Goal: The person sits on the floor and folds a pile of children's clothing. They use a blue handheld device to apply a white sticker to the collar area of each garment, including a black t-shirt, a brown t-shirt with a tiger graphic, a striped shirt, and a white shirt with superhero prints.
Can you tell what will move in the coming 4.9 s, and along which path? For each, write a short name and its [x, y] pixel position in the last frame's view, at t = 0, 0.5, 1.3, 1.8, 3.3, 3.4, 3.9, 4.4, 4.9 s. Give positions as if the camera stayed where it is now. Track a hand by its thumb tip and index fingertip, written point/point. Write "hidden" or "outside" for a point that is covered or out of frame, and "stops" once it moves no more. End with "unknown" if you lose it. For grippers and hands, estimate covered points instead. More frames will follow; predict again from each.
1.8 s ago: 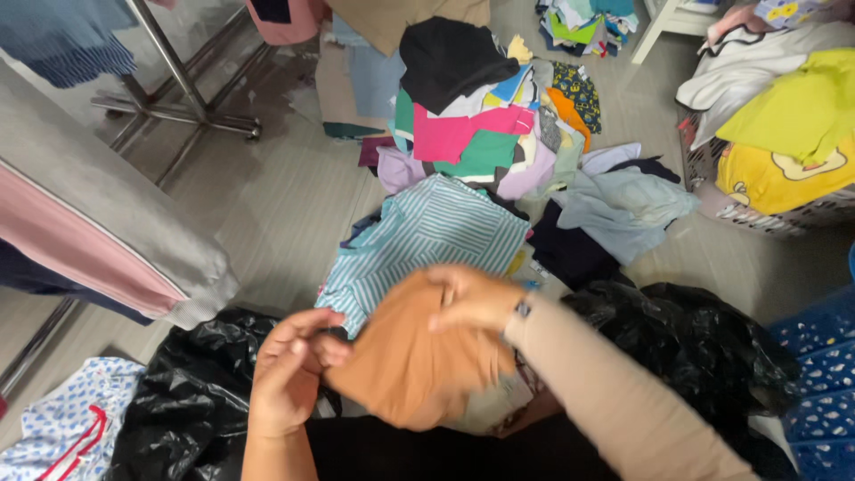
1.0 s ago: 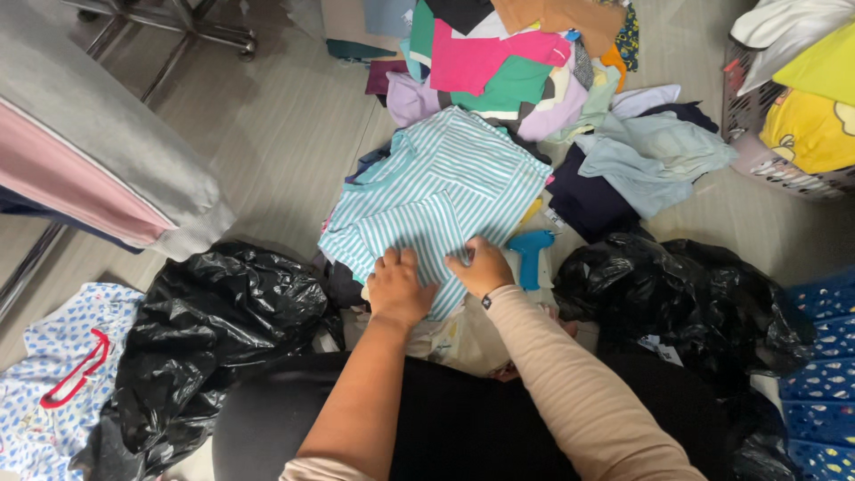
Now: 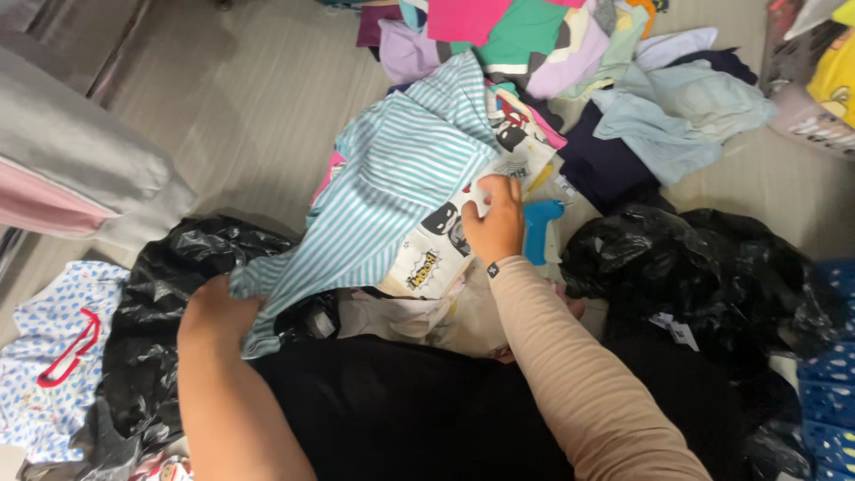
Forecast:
teal and white striped shirt: [387, 187] [363, 195] [368, 227] [365, 218] [428, 223] [429, 223] [457, 237] [466, 225] [432, 204]
left hand: [257, 299]/[231, 285] [200, 275]/[176, 268] [409, 261]/[376, 250] [382, 261]/[347, 248] [322, 261]/[296, 229] [326, 260]/[316, 246] [325, 252]/[316, 239] [153, 97]/[152, 85] [294, 163]/[260, 138]
right hand: [473, 201]/[482, 185] [474, 160]/[473, 155] [512, 276]/[497, 255] [434, 269]/[431, 257] [607, 230]/[589, 199] [578, 242]/[585, 215] [644, 233]/[653, 211] [744, 113]/[743, 91] [577, 164]/[579, 163]

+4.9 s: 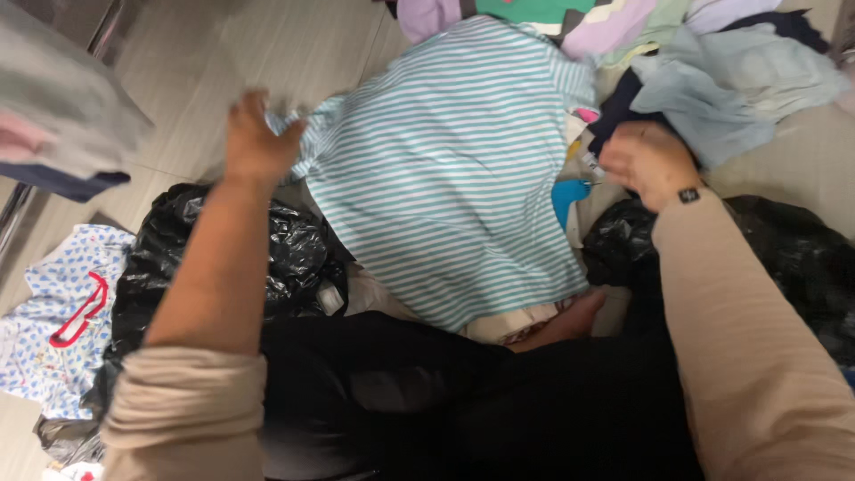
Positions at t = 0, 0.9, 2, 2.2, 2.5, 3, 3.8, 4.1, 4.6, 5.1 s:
teal and white striped shirt: [448, 174] [448, 170] [488, 203] [487, 205] [441, 249] [439, 284] [86, 459] outside outside outside
left hand: [302, 123]/[266, 95] [329, 171]/[325, 174] [346, 223]/[306, 145] [372, 237]/[330, 152] [423, 266]/[406, 171] [398, 247]/[422, 218] outside outside outside outside
right hand: [610, 136]/[612, 135] [561, 144]/[567, 146] [664, 184]/[667, 118] [618, 196]/[635, 148] [466, 273]/[432, 258] [460, 228]/[444, 214] [479, 230]/[464, 220] [456, 250]/[442, 242] [470, 259]/[456, 248] [461, 289]/[445, 275]

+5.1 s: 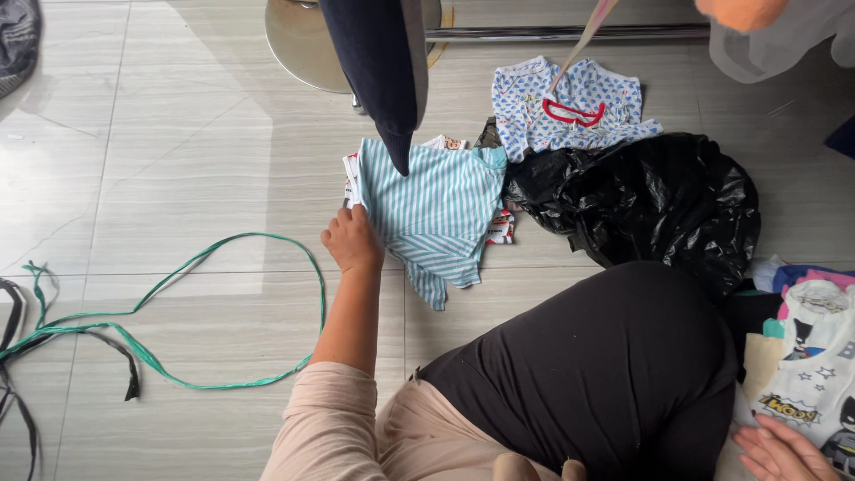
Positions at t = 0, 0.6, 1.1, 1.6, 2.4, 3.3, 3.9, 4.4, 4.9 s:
teal and white striped shirt: [430, 211] [634, 238] [582, 90] [555, 96] stops
white superhero print outfit: [818, 367] [818, 367] [818, 367] [818, 367] [811, 376] [763, 385] [734, 379] [725, 373] [771, 429]
left hand: [363, 226]/[361, 219] [616, 203]/[617, 183] [517, 150]/[516, 135] [694, 327]/[705, 311] [750, 388]/[733, 372] [814, 311]/[816, 295] outside [825, 470]/[844, 453] outside
right hand: [767, 444]/[757, 418] [642, 261]/[679, 222] [620, 186]/[640, 133] [722, 318]/[718, 311] [775, 423]/[767, 412] [746, 418]/[740, 412] [846, 449]/outside outside/[853, 472] outside

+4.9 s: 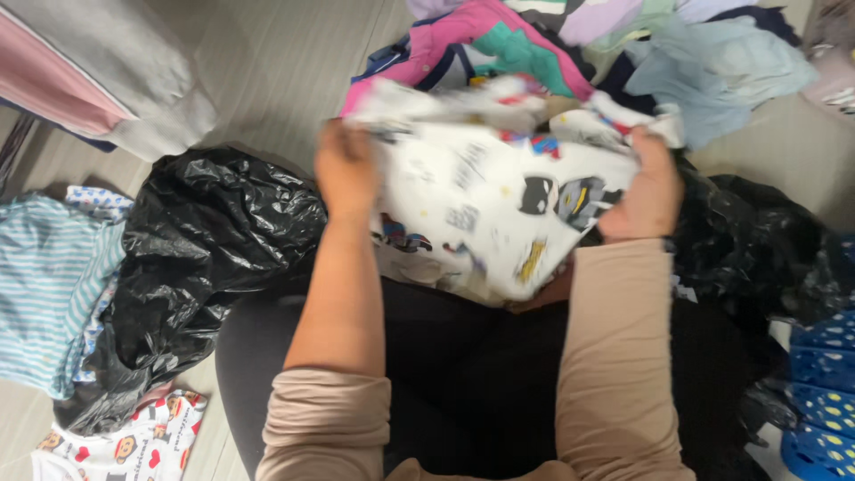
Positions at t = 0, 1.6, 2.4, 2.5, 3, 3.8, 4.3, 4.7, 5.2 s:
white superhero print outfit: [488, 194] [484, 132] [461, 157] [461, 159] [478, 158] [530, 151] [468, 272] [466, 256] [467, 245]
right hand: [633, 123]/[626, 117] [650, 7]/outside [516, 213]/[523, 201] [528, 204]/[530, 195] [610, 163]/[605, 158] [678, 139]/[680, 122] [581, 299]/[581, 282] [543, 303]/[545, 283] [687, 321]/[681, 319]

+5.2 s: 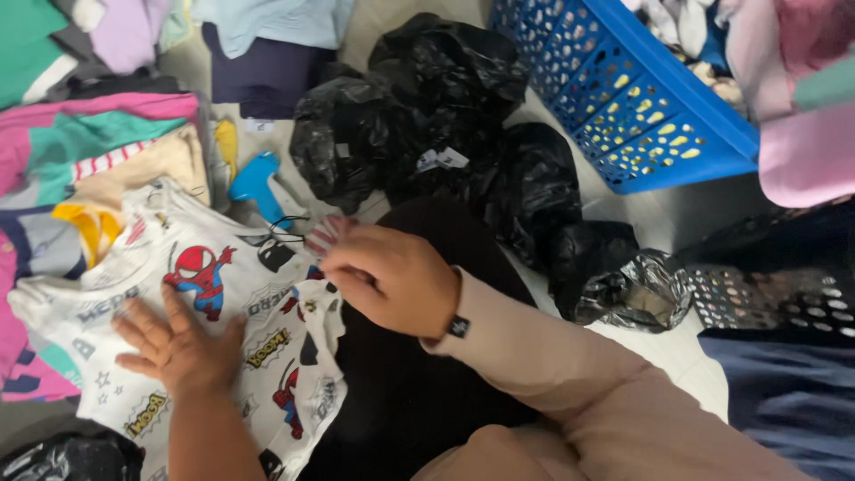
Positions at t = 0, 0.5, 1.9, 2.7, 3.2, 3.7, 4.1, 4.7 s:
white superhero print outfit: [214, 334] [203, 358] stops
small white tag: hidden hidden hidden hidden [552, 213] [467, 302] [193, 328] [73, 348]
left hand: [244, 317]/[161, 286] [307, 294]/[265, 267] [459, 315]/[432, 268] [452, 318]/[430, 279] [455, 319]/[435, 276] [445, 331]/[395, 276] [183, 333]/[177, 325] [62, 358]/[62, 356]
right hand: [331, 275]/[330, 275] [529, 289]/[525, 290] [525, 203]/[535, 213] [541, 201]/[555, 198] [559, 208]/[571, 213] [489, 285]/[450, 260] [227, 255]/[216, 238] [251, 202]/[294, 176]

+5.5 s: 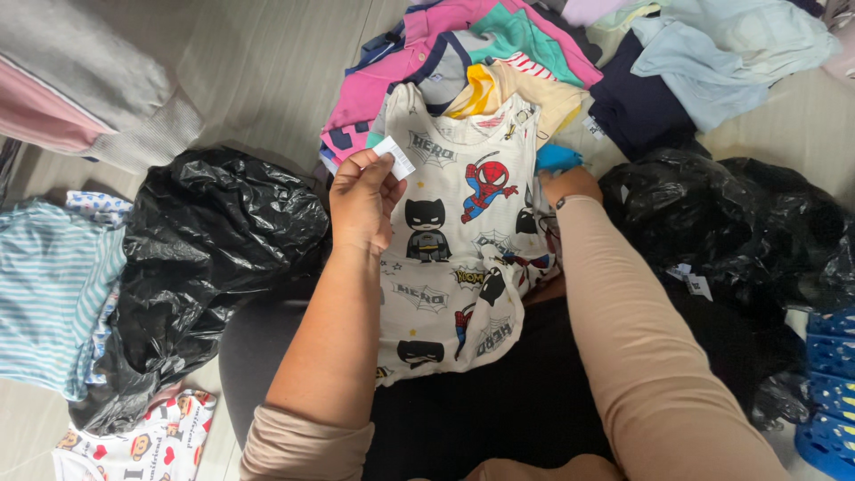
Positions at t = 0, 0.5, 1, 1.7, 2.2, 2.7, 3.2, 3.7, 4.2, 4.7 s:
white superhero print outfit: [454, 240] [454, 240] [454, 240] [454, 240] [454, 240] [454, 240] [444, 238] [461, 243] [441, 272] [444, 272]
blue tagging gun: [557, 159] [570, 163] [512, 206] [483, 217] [484, 221] [587, 203] [633, 178] [654, 175] [567, 231] [564, 220]
small white tag: [393, 158] [397, 161] [427, 165] [437, 164] [446, 171] [531, 162] [586, 127] [613, 117] [509, 189] [511, 175]
left hand: [388, 157]/[384, 155] [395, 157]/[390, 153] [422, 159]/[416, 160] [431, 165]/[428, 170] [429, 170]/[429, 178] [461, 166]/[448, 158] [511, 140]/[494, 123] [518, 134]/[515, 123] [397, 187]/[399, 176] [393, 180]/[399, 168]
right hand: [547, 170]/[575, 173] [548, 170]/[572, 177] [508, 239]/[476, 198] [457, 221]/[451, 226] [458, 220]/[461, 230] [538, 194]/[533, 195] [623, 156]/[588, 173] [644, 158]/[606, 171] [557, 222]/[524, 232] [558, 206]/[520, 218]

